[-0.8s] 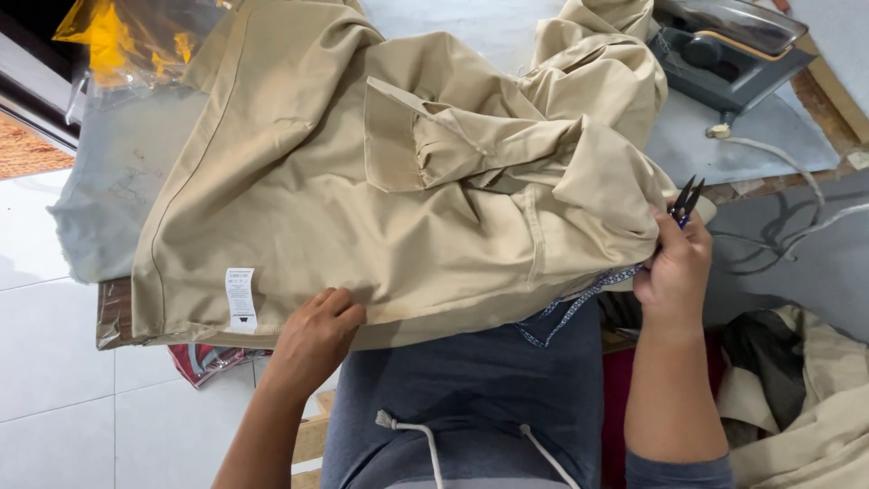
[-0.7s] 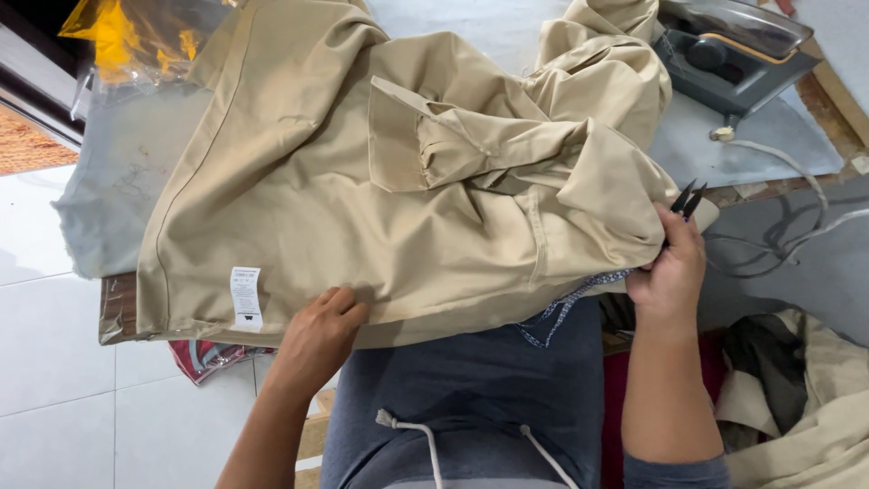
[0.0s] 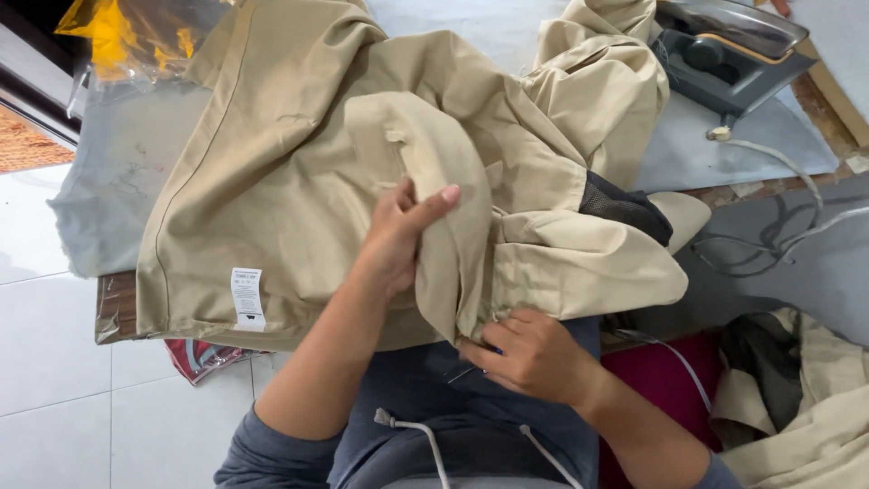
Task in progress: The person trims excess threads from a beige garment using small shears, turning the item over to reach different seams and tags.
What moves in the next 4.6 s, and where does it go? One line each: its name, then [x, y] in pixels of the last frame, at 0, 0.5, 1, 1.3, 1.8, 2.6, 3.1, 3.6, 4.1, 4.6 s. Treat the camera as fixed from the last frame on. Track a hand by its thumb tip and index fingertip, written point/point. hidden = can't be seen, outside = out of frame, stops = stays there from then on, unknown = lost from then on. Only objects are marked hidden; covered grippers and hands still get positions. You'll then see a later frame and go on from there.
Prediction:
beige long-sleeved shirt: [407, 190] [401, 181] [418, 171] [414, 180] [420, 173] [416, 172] [416, 177] [412, 173] stops
small dark thread shears: [472, 372] [574, 296] [763, 133] [673, 154] [503, 252] [447, 275] [464, 265] [443, 283] [431, 281] [435, 282]
left hand: [443, 188]/[444, 179] [23, 269]/[82, 137] [209, 239]/[194, 236] [236, 245]/[201, 233] [286, 288]/[285, 313] [372, 309]/[345, 290] [409, 300]/[414, 283] [393, 265]/[371, 249] [396, 269]/[363, 245] [395, 273]/[354, 245]
right hand: [478, 358]/[460, 342] [537, 285]/[565, 257] [728, 127]/[739, 133] [642, 157]/[663, 145] [494, 226]/[494, 228] [421, 286]/[428, 277] [432, 268]/[437, 252] [434, 288]/[433, 277] [423, 281]/[427, 283] [426, 285]/[433, 288]

